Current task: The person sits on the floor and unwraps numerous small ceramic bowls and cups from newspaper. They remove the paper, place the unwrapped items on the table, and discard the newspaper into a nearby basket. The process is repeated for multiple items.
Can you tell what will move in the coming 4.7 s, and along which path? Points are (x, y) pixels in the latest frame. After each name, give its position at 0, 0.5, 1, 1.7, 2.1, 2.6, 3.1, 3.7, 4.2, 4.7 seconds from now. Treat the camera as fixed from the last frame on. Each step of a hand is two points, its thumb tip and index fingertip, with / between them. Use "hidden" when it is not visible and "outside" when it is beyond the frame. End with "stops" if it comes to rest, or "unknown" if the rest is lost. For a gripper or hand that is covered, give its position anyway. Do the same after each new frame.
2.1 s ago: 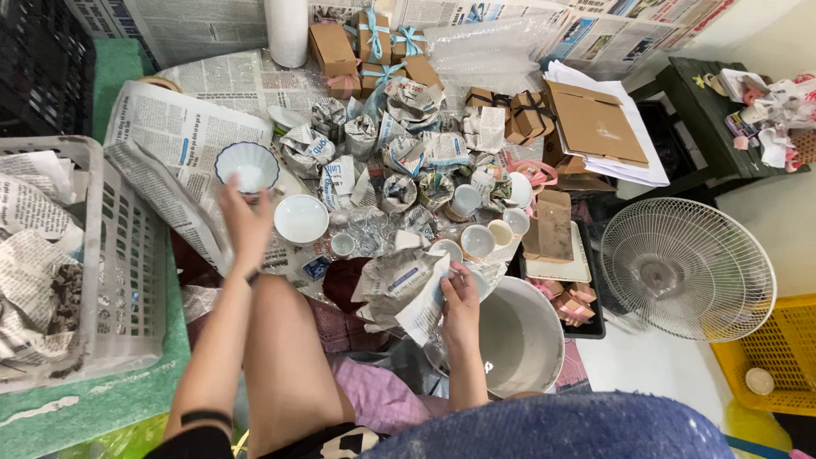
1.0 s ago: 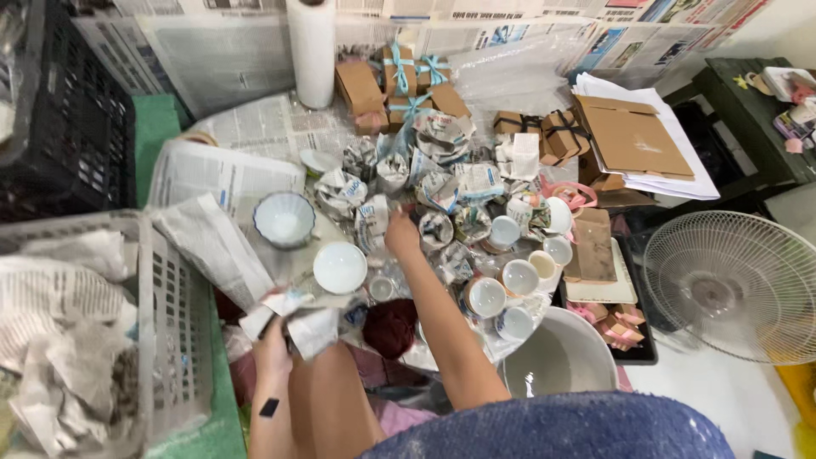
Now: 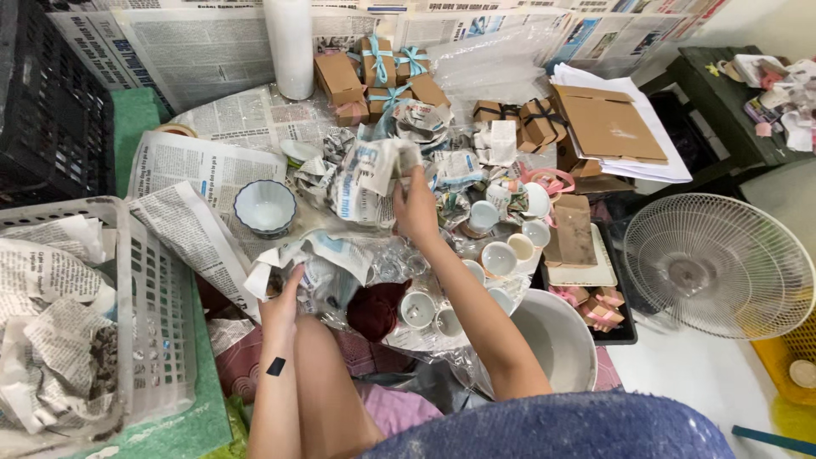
newspaper sheet with pale blue patch: (310, 265) (381, 339) (329, 332) (198, 348) (202, 363) (209, 352) (218, 352) (253, 321) (265, 305) outside
newspaper sheet with blue headline: (370, 181) (404, 265) (394, 267) (284, 276) (281, 301) (286, 296) (290, 296) (316, 283) (304, 271) outside
green spouted bowl: hidden hidden (420, 303) (422, 268) (371, 201) (365, 211) (362, 211) (369, 210) stops
left hand: (301, 269)/(282, 255) (340, 305)/(344, 302) (327, 314)/(331, 305) (237, 313)/(236, 301) (217, 322)/(215, 311) (214, 326)/(211, 315) (217, 326)/(211, 316) (296, 294)/(279, 281) (271, 361)/(272, 307) (32, 416)/outside
right hand: (398, 186)/(407, 175) (428, 276)/(424, 275) (460, 280)/(447, 280) (460, 270)/(457, 262) (399, 194)/(414, 178) (380, 193)/(386, 178) (372, 203)/(390, 176) (336, 289)/(329, 250) (316, 305)/(315, 270) (131, 394)/(77, 368)

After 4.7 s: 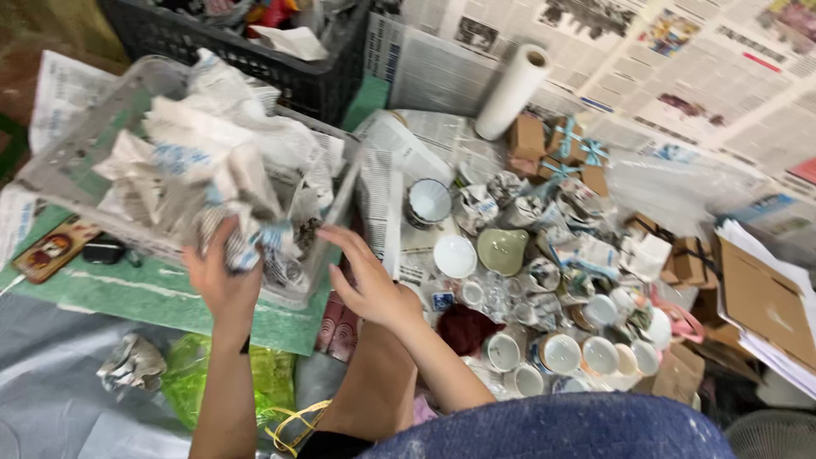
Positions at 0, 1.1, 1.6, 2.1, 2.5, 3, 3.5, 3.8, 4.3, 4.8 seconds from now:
newspaper sheet with pale blue patch: (240, 229) (268, 209) hidden hidden hidden hidden hidden hidden hidden hidden
newspaper sheet with blue headline: (217, 172) (235, 178) hidden hidden hidden hidden hidden hidden hidden hidden
colorful newspaper wrapper: (570, 290) (570, 290) (570, 290) (570, 290) (580, 292) (567, 372) (565, 435) (562, 433) outside outside
left hand: (261, 251)/(237, 223) (273, 228)/(242, 201) (499, 338)/(512, 313) (509, 336)/(514, 321) (516, 342)/(520, 327) (548, 374)/(541, 340) (529, 437)/(535, 421) (543, 441)/(543, 393) outside/(578, 448) outside/(572, 398)
right hand: (332, 271)/(323, 235) (449, 266)/(449, 247) (587, 327)/(595, 313) (562, 320)/(571, 309) (575, 310)/(583, 304) (581, 405)/(592, 387) (574, 453)/(578, 436) (576, 457)/(594, 443) outside/(573, 440) outside/(614, 455)

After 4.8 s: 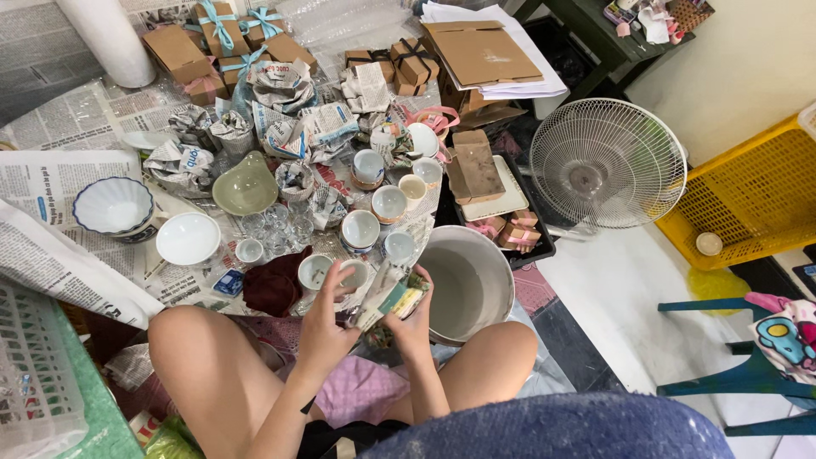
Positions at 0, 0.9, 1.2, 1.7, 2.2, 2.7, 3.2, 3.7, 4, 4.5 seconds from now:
colorful newspaper wrapper: (390, 301) (369, 299) (367, 297) (382, 304) (377, 315) (408, 306) (413, 279) (410, 285) (417, 291) (399, 305)
tall brown cup: hidden hidden hidden hidden hidden (363, 298) (332, 149) (338, 163) (330, 162) (325, 166)
left hand: (365, 317)/(336, 263) (326, 295)/(335, 287) (309, 276)/(318, 272) (358, 305)/(350, 283) (357, 332)/(356, 299) (356, 325)/(337, 309) (344, 173)/(322, 168) (345, 185)/(328, 171) (332, 188)/(322, 168) (332, 217)/(329, 222)
right hand: (381, 307)/(415, 265) (354, 324)/(390, 270) (357, 324)/(396, 270) (400, 308)/(395, 287) (403, 293)/(392, 286) (428, 291)/(416, 283) (445, 275)/(440, 267) (444, 267)/(442, 273) (449, 271)/(435, 273) (431, 275)/(415, 270)

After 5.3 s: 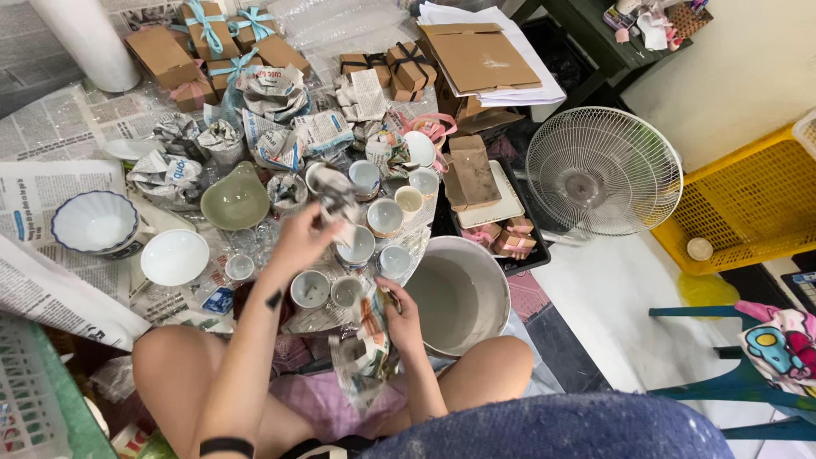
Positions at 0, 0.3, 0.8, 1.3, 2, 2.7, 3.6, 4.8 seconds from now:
colorful newspaper wrapper: (367, 342) (366, 380) (363, 385) (354, 400) (359, 390) (358, 392) (371, 387) (428, 346)
gray newspaper wrapper with blue lettering: (334, 200) (379, 292) (379, 315) (383, 313) (389, 314) (372, 318) (354, 320) (459, 287)
left hand: (344, 229)/(340, 218) (377, 336)/(379, 321) (367, 354)/(350, 321) (340, 331)/(340, 327) (354, 332)/(332, 337) (350, 335)/(342, 322) (351, 330)/(358, 333) (313, 195)/(308, 189)
right hand: (384, 302)/(379, 281) (384, 317)/(376, 310) (393, 322)/(383, 309) (409, 312)/(389, 303) (410, 312)/(394, 302) (399, 316)/(392, 306) (401, 315)/(391, 310) (508, 313)/(498, 299)

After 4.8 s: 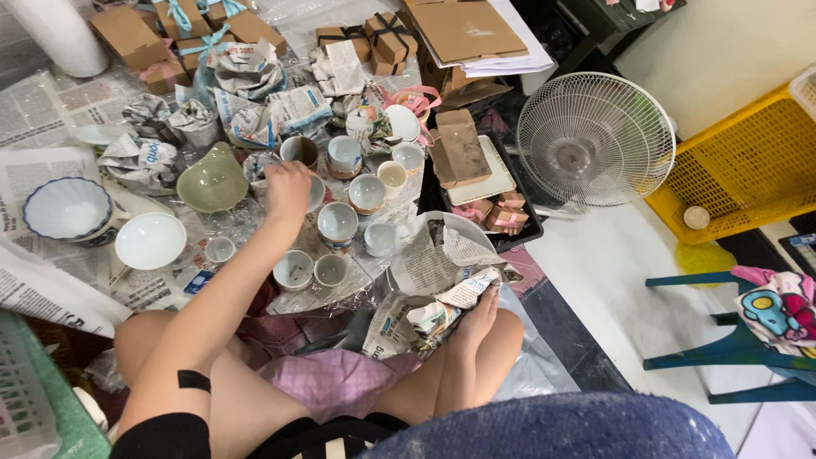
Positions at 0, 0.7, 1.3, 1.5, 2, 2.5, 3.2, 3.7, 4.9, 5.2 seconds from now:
colorful newspaper wrapper: (414, 325) (404, 334) (372, 343) (344, 345) outside hidden hidden hidden hidden hidden
gray newspaper wrapper with blue lettering: (444, 265) (432, 268) (365, 281) (316, 305) outside outside outside outside stops
small orange patterned cup: (312, 193) (310, 203) (290, 202) stops
newspaper wrapper with blue label: (139, 162) (139, 162) (139, 162) (139, 162) (139, 162) (139, 162) (139, 162) (149, 158) (288, 317) (296, 344)
left hand: (293, 176)/(289, 171) (300, 191)/(297, 194) (343, 312)/(338, 251) (352, 368)/(336, 312) outside outside outside (25, 313)/outside (270, 311)/(301, 303) (267, 306)/(311, 303)
right hand: (494, 290)/(485, 277) (473, 288)/(463, 280) (406, 273)/(402, 279) (354, 268)/(353, 276) (34, 370)/outside outside (54, 185)/(45, 166) (171, 175)/(159, 162) (289, 358)/(288, 347) (316, 362)/(318, 345)

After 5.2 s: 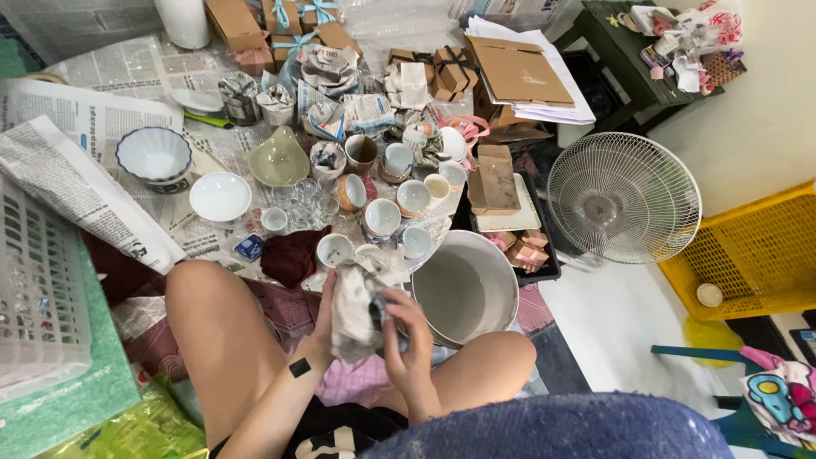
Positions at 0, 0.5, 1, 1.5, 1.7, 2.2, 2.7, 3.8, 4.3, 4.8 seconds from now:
newspaper wrapper with blue label: (361, 303) (374, 300) (356, 268) (252, 242) (193, 222) (108, 199) (144, 201) (195, 195) (383, 238) (392, 244)
blue ceramic cup: hidden hidden (366, 301) (380, 217) (294, 166) (220, 107) (224, 119) (236, 123) stops
tall newspaper-wrapped bundle: (275, 105) (275, 105) (275, 105) (275, 105) (275, 105) (275, 105) (275, 105) (323, 144) (406, 265) (412, 287)
left hand: (333, 268)/(371, 273) (345, 273)/(378, 276) (332, 266)/(356, 261) (229, 250)/(235, 232) (164, 240)/(160, 220) (95, 225)/(79, 209) (125, 220)/(125, 207) (211, 225)/(208, 204) (393, 292)/(387, 262) (384, 294)/(384, 276)
right hand: (384, 319)/(388, 303) (375, 325)/(403, 281) (369, 330)/(378, 319) (392, 241)/(389, 232) (313, 191)/(313, 183) (228, 138)/(231, 128) (238, 155)/(240, 144) (330, 141)/(348, 139) (422, 273)/(444, 242) (412, 297)/(419, 277)

